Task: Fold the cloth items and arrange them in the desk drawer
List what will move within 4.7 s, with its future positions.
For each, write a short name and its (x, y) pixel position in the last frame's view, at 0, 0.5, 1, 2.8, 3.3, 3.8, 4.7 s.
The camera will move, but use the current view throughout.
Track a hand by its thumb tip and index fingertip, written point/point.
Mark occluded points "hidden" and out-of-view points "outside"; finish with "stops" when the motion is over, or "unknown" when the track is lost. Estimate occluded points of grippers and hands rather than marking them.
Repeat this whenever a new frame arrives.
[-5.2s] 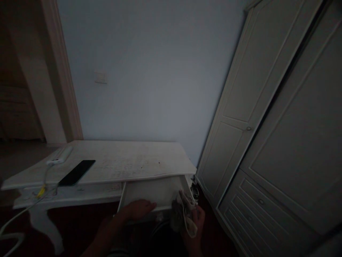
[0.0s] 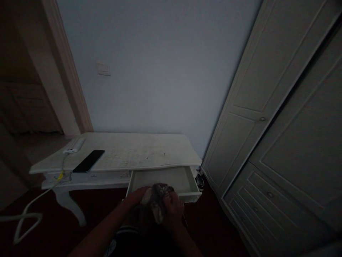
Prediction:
patterned gray and beige cloth: (157, 199) (197, 196) (169, 198) (186, 169) (159, 196) (187, 187) (180, 186)
left hand: (153, 199)/(155, 196) (157, 192)/(155, 199) (157, 196)/(156, 199) (158, 191)/(156, 198) (156, 194)/(156, 198) unknown
right hand: (161, 204)/(163, 198) (193, 200)/(197, 194) (174, 203)/(173, 197) (188, 177)/(192, 167) (161, 207)/(161, 188) (187, 188)/(189, 183) (181, 189)/(182, 184)

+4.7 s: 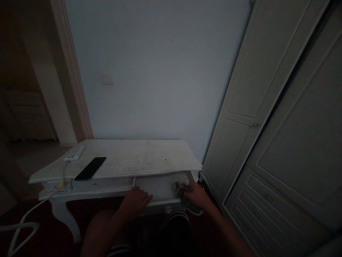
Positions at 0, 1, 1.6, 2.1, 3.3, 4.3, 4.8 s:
patterned gray and beige cloth: (182, 192) (153, 201) (162, 199) (178, 194) (167, 193) (175, 194) (149, 194)
left hand: (146, 199)/(149, 199) (146, 199)/(143, 203) stops
right hand: (184, 194)/(184, 190) (151, 216)/(154, 196) (164, 212)/(162, 195) (179, 204)/(178, 189) (167, 202)/(168, 191) (175, 196)/(173, 190) (147, 201)/(149, 195)

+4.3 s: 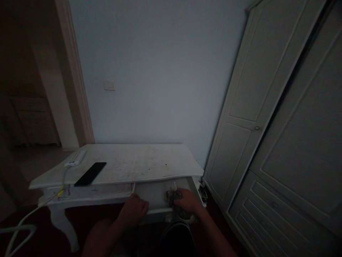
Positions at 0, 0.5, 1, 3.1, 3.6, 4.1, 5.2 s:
patterned gray and beige cloth: (175, 201) (148, 200) (169, 189) (150, 198) (146, 205) (147, 206) (144, 201)
left hand: (144, 205)/(144, 209) (145, 205)/(143, 209) (146, 204)/(143, 209) (154, 209)/(151, 212) (149, 229)/(149, 222) (150, 224)/(148, 221) (152, 215)/(147, 218)
right hand: (175, 203)/(173, 196) (147, 208)/(148, 201) (169, 183)/(164, 179) (149, 208)/(147, 199) (149, 216)/(146, 206) (148, 221)/(145, 202) (147, 218)/(144, 203)

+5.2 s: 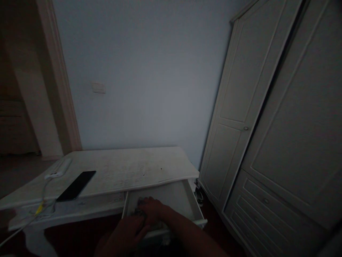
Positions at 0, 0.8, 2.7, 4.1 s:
patterned gray and beige cloth: (139, 210) (139, 211) (139, 218) (151, 218)
left hand: (148, 226)/(143, 229) (146, 226)/(142, 231) (87, 178)/(69, 181) (145, 237)/(148, 229)
right hand: (143, 228)/(139, 213) (141, 229)/(138, 213) (139, 239)/(137, 210) (158, 231)/(149, 218)

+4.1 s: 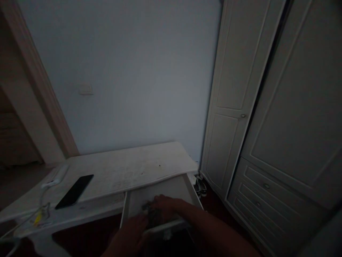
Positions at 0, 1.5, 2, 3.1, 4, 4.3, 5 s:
patterned gray and beige cloth: (152, 213) (151, 197) (145, 209) (133, 203) (145, 213) (154, 212) (175, 184)
left hand: (147, 232)/(150, 225) (148, 236)/(149, 222) (148, 238)/(151, 221) (149, 231)/(152, 222) (145, 220)/(147, 202) (150, 227)/(154, 201) (175, 187)/(170, 178)
right hand: (160, 225)/(151, 214) (153, 209)/(149, 187) (157, 227)/(145, 214) (139, 218)/(133, 201) unknown

